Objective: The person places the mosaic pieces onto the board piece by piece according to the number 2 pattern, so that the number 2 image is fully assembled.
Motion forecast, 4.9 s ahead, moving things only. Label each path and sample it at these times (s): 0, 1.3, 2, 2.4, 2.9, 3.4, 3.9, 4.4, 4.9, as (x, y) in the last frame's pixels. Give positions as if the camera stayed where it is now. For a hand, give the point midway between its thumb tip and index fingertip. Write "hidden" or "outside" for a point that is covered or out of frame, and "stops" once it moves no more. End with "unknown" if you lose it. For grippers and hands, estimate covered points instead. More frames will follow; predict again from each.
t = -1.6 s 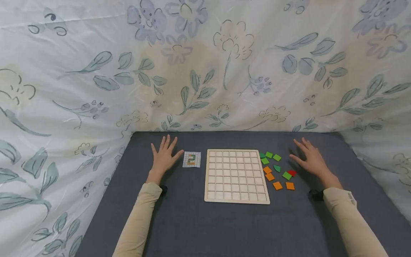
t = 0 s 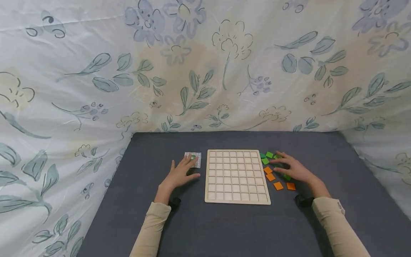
orange square tile: (268, 170) (268, 170) (267, 168) (263, 165) (257, 161) (249, 160) (241, 159) (234, 160) (230, 159)
left hand: (200, 167) (207, 182) unknown
right hand: (275, 167) (272, 171) (272, 168) (268, 165) (262, 162) (254, 160) (246, 160) (238, 160) (234, 159)

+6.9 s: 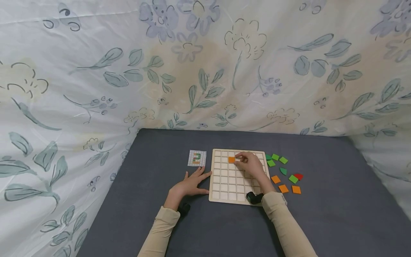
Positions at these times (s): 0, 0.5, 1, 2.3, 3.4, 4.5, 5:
light green square tile: (275, 157) (275, 157) (275, 157) (275, 157) (275, 158) (272, 155) (264, 155)
right hand: (236, 160) (241, 160) (250, 158) (272, 156) (280, 159) (277, 156) (269, 156)

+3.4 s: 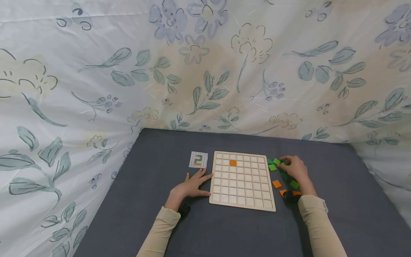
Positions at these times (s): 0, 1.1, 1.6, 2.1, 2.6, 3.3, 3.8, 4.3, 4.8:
light green square tile: (277, 162) (274, 159) (266, 159) (260, 160) (254, 160) (246, 162) (242, 163) stops
right hand: (281, 163) (278, 160) (271, 160) (264, 161) (258, 161) (249, 162) (246, 163) stops

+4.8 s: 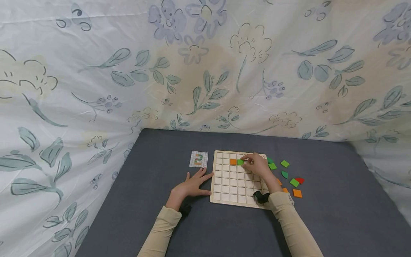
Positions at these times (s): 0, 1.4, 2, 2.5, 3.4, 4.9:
right hand: (243, 163) (260, 160) (267, 160) (272, 159) (271, 160) (269, 158)

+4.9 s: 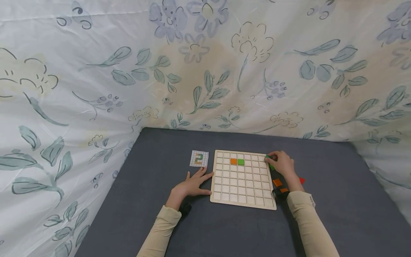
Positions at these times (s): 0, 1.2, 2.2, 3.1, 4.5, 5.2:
dark green quarter-circle tile: (267, 158) (254, 158) (248, 162) stops
right hand: (269, 158) (256, 160) (248, 163) (255, 164) (276, 163) (286, 163)

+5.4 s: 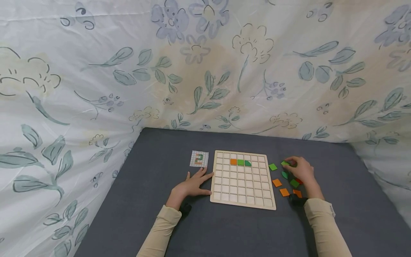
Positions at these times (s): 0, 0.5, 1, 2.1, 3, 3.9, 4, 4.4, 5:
light green square tile: (284, 164) (285, 164) (284, 164) (267, 164) (254, 166) (248, 169) stops
right hand: (287, 164) (290, 166) (290, 166) (272, 165) (257, 167) (252, 170) (252, 170) (253, 170) (258, 170)

